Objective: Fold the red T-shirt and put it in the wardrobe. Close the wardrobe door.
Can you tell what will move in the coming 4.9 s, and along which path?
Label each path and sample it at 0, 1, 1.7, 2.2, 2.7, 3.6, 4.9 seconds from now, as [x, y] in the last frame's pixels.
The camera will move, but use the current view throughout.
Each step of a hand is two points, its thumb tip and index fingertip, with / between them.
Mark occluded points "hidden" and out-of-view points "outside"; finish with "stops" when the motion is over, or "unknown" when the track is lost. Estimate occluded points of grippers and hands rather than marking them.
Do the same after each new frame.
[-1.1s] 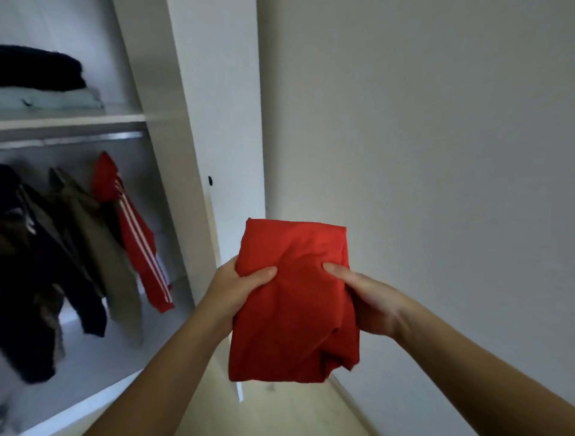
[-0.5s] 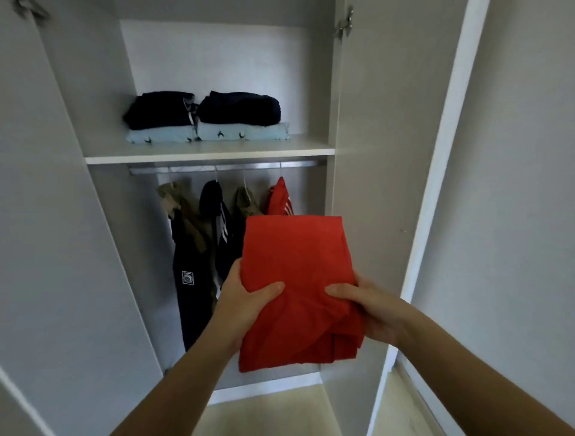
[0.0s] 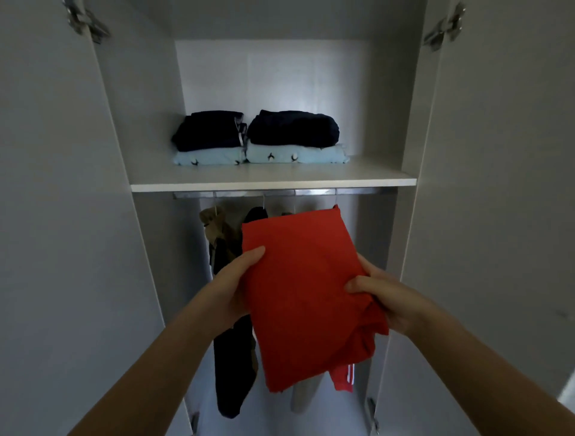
folded red T-shirt: [310, 297] [242, 171] [205, 165] [191, 162] [188, 159] [137, 169] [137, 169]
white wardrobe door with black knob: [67, 234] [67, 234] [67, 234] [67, 234] [67, 234] [67, 234] [78, 258]
left hand: [267, 250]/[273, 252] [234, 157]/[233, 149] [205, 162]/[200, 158] [192, 161]/[188, 156] [188, 168]/[184, 163] outside [67, 318]/[75, 290]
right hand: [342, 290]/[328, 251] [245, 151]/[241, 147] [220, 172]/[220, 171] [207, 170]/[207, 165] [212, 173]/[213, 167] [78, 336]/[87, 304] [100, 343]/[104, 317]

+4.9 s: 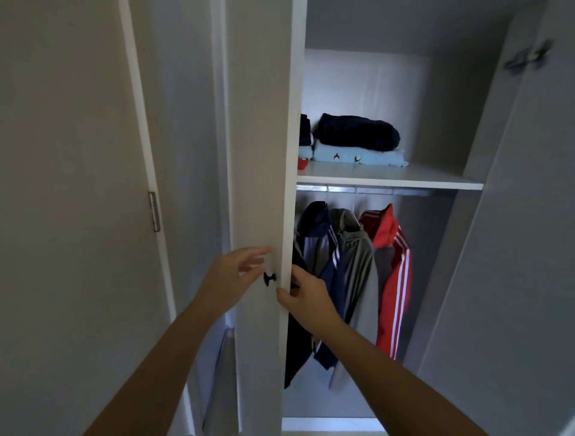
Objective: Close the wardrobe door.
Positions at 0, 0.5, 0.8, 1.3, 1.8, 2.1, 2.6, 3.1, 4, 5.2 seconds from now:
white wardrobe door with black knob: [262, 225] [292, 216] [296, 201] [287, 188] [287, 180] [288, 179] [300, 181] stops
white wardrobe door with black knob: [512, 261] [512, 261] [512, 261] [512, 261] [512, 261] [512, 261] [512, 261] [512, 261] [493, 246] [417, 210]
left hand: [261, 268]/[269, 247] [336, 253]/[340, 251] [349, 236]/[352, 235] [351, 222]/[352, 221] [348, 218]/[351, 217] [347, 218]/[350, 216] [392, 249]/[386, 247] outside outside/[566, 218] [366, 202]/[351, 172]
right hand: [278, 289]/[275, 272] [348, 259]/[346, 256] [359, 243]/[352, 234] [355, 227]/[348, 217] [351, 223]/[345, 213] [352, 223]/[345, 213] [448, 264]/[441, 254] outside [557, 294]/[555, 289] [370, 222]/[369, 225]

